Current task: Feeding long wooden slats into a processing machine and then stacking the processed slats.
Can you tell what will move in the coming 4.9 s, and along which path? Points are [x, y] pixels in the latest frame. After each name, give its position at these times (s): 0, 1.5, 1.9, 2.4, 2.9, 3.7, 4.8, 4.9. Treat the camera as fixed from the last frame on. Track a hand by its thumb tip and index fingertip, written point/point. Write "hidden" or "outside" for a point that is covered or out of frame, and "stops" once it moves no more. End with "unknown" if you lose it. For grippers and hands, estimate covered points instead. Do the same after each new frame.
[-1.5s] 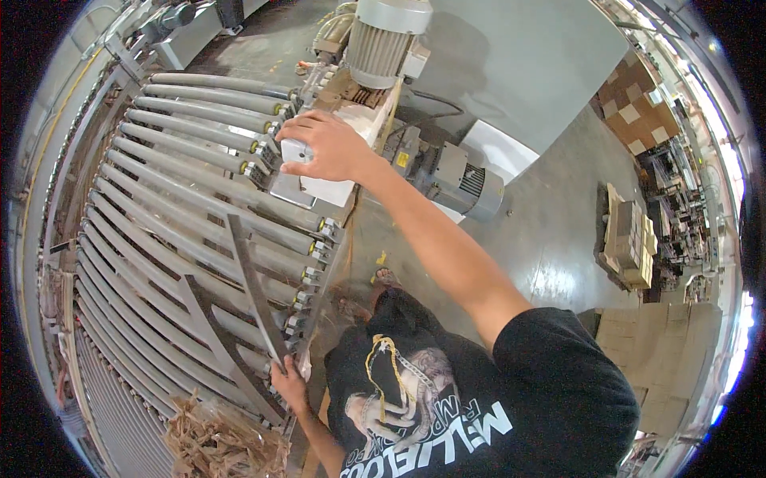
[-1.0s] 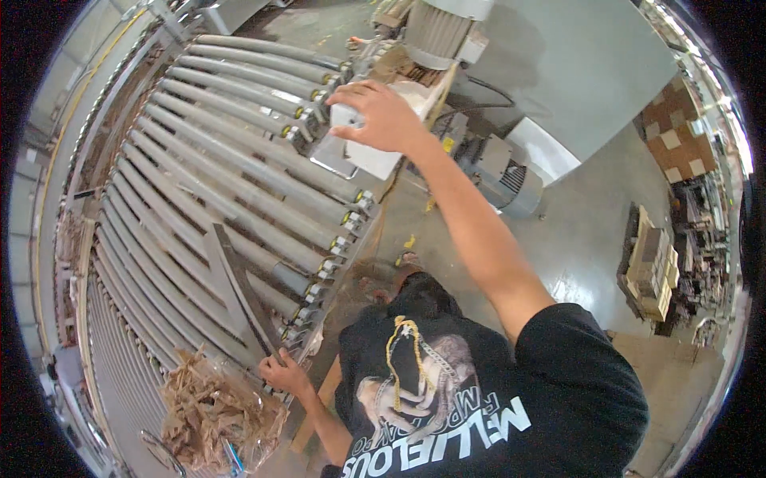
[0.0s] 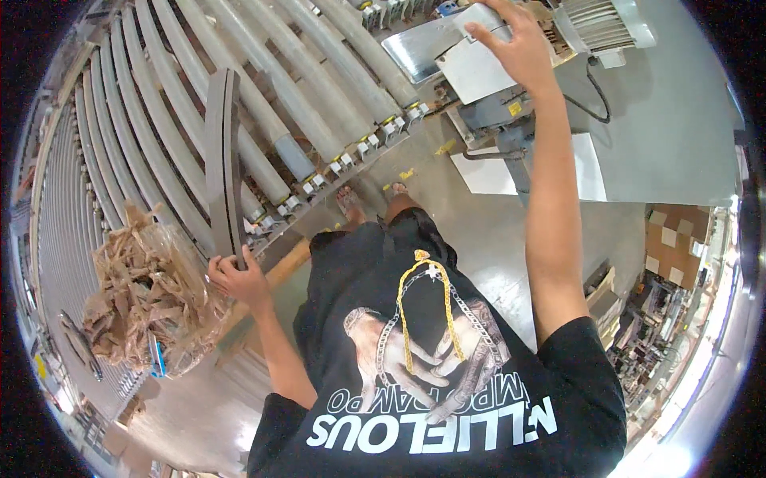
stack of grey wooden slats: [218, 161] [221, 185] [225, 182] [224, 177] [224, 177] [217, 159] stops
grey wooden slat: hidden [386, 83] [386, 83] [386, 83] [409, 80] [216, 162] hidden hidden
left hand: [245, 248]/[234, 260] [274, 213]/[230, 213] [268, 202]/[224, 202] [340, 128]/[304, 105] [401, 108]/[384, 87] [256, 236]/[246, 240] [253, 220]/[213, 229] [253, 219]/[213, 228]
right hand: [471, 29]/outside [485, 25]/outside [484, 25]/outside [472, 32]/[479, 2] [477, 33]/[481, 5] [476, 35]/[481, 6] [465, 55]/[475, 10] [466, 61]/[475, 9]

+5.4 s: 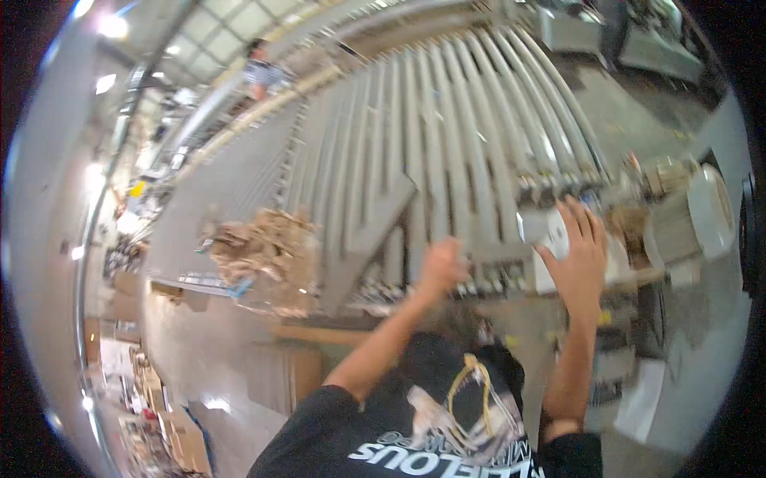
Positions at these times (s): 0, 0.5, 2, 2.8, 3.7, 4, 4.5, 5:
stack of grey wooden slats: [369, 239] [369, 239] [368, 233] [377, 226] [382, 223] [381, 231] stops
grey wooden slat: [503, 252] [517, 274] [359, 239] [376, 214] hidden hidden hidden hidden
grey wooden slat: hidden hidden hidden [568, 246] [554, 252] [504, 253] [461, 243] [402, 243]
left hand: [467, 260]/[461, 241] [484, 294]/[480, 277] [383, 288]/[351, 265] [376, 295]/[351, 274] [374, 291]/[351, 271] [363, 271]/[350, 266] [374, 257]/[361, 258] [370, 280]/[356, 268]
right hand: [549, 250]/[567, 206] [543, 257]/[565, 220] [575, 243]/[583, 229] [414, 177]/[422, 171] [499, 283]/[497, 248] [448, 288]/[446, 266] [396, 285]/[390, 280] [371, 321]/[361, 316]

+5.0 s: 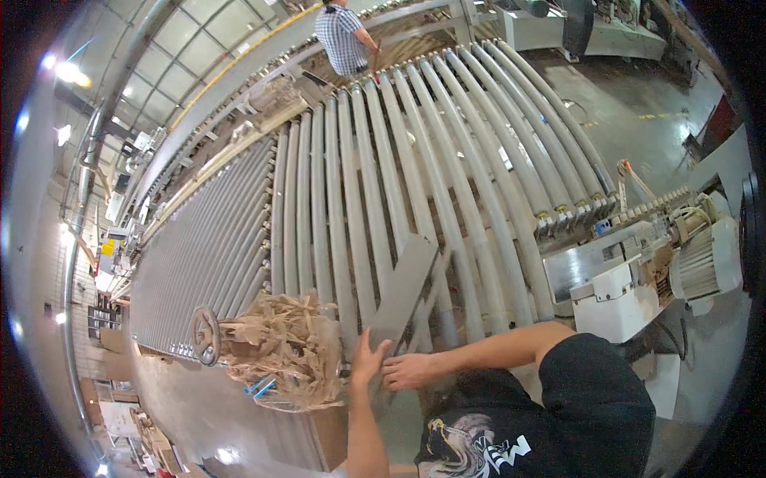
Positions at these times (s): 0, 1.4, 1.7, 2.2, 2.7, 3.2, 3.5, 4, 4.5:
stack of grey wooden slats: [399, 299] [397, 309] [394, 311] [395, 310] [391, 324] [395, 312] [400, 330] [366, 461] outside
left hand: [388, 343]/[367, 330] [358, 396]/[355, 384] [360, 393]/[345, 384] [362, 390]/[343, 383] [357, 393]/[346, 390] [376, 436]/[369, 432] [397, 437]/[384, 431] [394, 466]/[385, 450] outside
right hand: [400, 384]/[389, 383] [426, 234]/[421, 226] [416, 226]/[405, 229] [417, 225]/[405, 228] [399, 280]/[384, 235] [412, 323]/[373, 311] [420, 343]/[379, 325] [386, 471]/[357, 445] outside

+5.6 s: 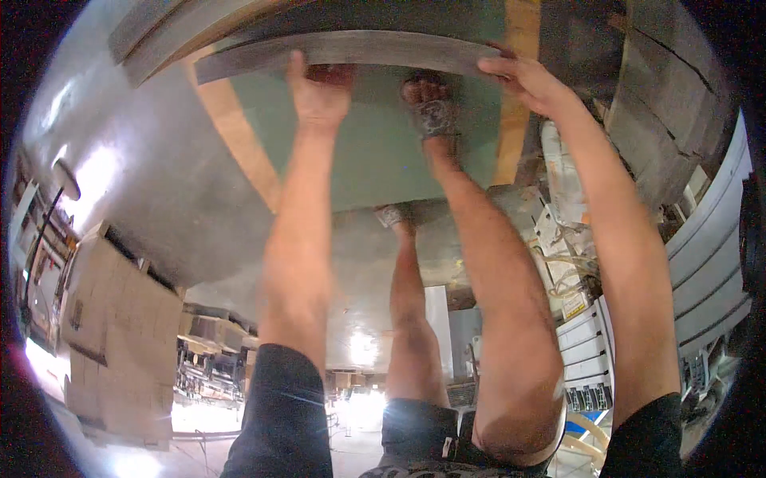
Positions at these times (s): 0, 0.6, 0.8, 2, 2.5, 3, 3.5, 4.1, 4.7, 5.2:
stack of grey wooden slats: [353, 48] [363, 5] [329, 12] [347, 23] [347, 23] [347, 23] hidden hidden hidden hidden
grey wooden slat: [561, 461] [561, 461] [561, 461] [561, 461] [561, 461] [561, 461] [567, 451] [569, 452] [602, 431] [593, 440]
left hand: [292, 52]/[321, 40] [263, 48]/[292, 33] [197, 85]/[233, 61] [310, 182]/[308, 174] [333, 260]/[331, 261] [477, 344]/[477, 327] [614, 373]/[633, 369] [571, 397]/[589, 396] [624, 367]/[642, 360] [624, 385]/[631, 387]
right hand: [481, 65]/[475, 58] [468, 34]/[480, 11] [437, 61]/[443, 44] [498, 131]/[498, 127] [458, 316]/[455, 306] [493, 400]/[498, 396] [523, 442]/[527, 445] [540, 445]/[542, 450] stops

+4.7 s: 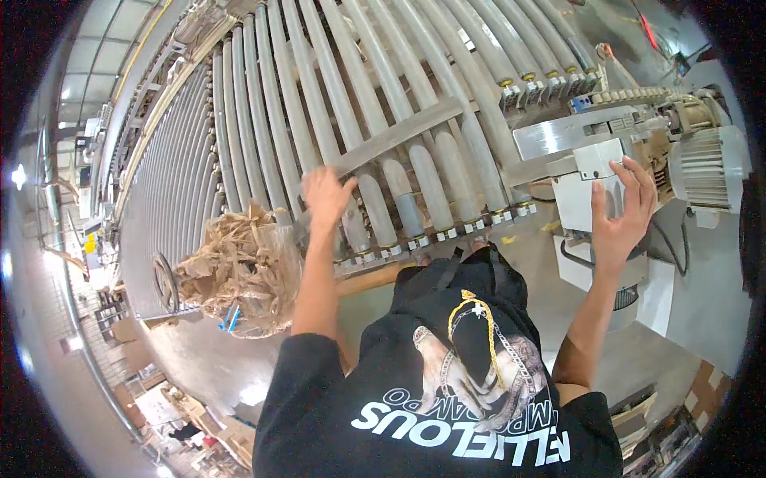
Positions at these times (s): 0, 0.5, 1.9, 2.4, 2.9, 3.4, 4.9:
grey wooden slat: [377, 146] [389, 138] [349, 173] [343, 166] [337, 175] [324, 202] [336, 187]
grey wooden slat: [545, 166] [545, 166] [545, 166] [545, 166] [545, 166] [545, 166] [324, 201]
left hand: [355, 186]/[333, 167] [345, 196]/[338, 169] [342, 232]/[320, 220] [326, 231]/[312, 207] [333, 227]/[317, 215] [448, 184]/[439, 169] [352, 254]/[343, 254]
right hand: [599, 182]/[615, 165] [591, 188]/[600, 175] [598, 184]/[601, 176] [599, 182]/[603, 175] [601, 180]/[603, 174] [599, 182]/[602, 176] [619, 182]/[623, 182]

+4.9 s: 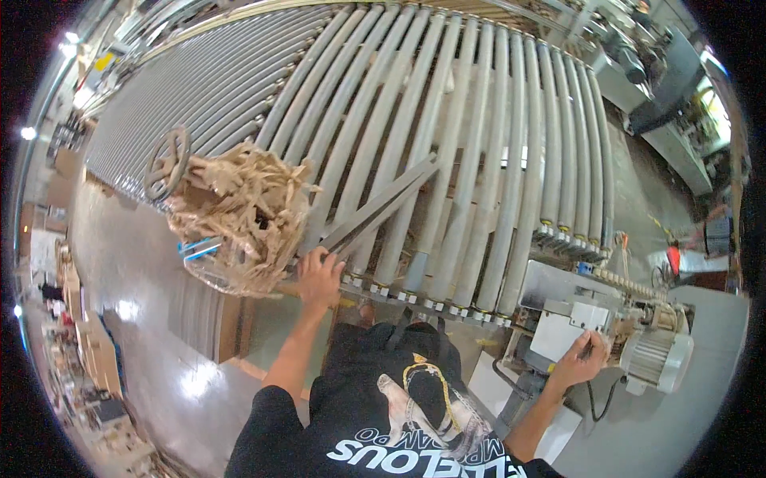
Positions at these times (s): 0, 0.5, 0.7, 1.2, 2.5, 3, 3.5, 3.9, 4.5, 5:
grey wooden slat: [377, 203] [385, 202] [378, 199] [378, 195] [379, 202] [390, 200] [412, 226] [412, 226] [412, 226] [408, 211]
grey wooden slat: [387, 213] [403, 208] [399, 208] [408, 210] hidden hidden hidden hidden hidden hidden
grey wooden slat: hidden hidden hidden [539, 297] [539, 297] [539, 297] [539, 297] [508, 285] [409, 219] [398, 213]
left hand: [342, 265]/[333, 259] [341, 246]/[326, 229] [339, 247]/[320, 226] [340, 241]/[316, 224] [355, 243]/[335, 226] [352, 238]/[330, 218] [513, 287]/[518, 265] [478, 293]/[485, 272] [366, 273]/[352, 268] [352, 262]/[340, 256]
right hand: [591, 333]/[591, 335] [587, 336]/[588, 336] [581, 332]/[584, 334] [582, 336]/[584, 335] [590, 319]/[610, 300] [587, 323]/[608, 303] [580, 317]/[599, 299] [575, 311]/[592, 295] [587, 318]/[604, 304] [590, 312]/[606, 301]

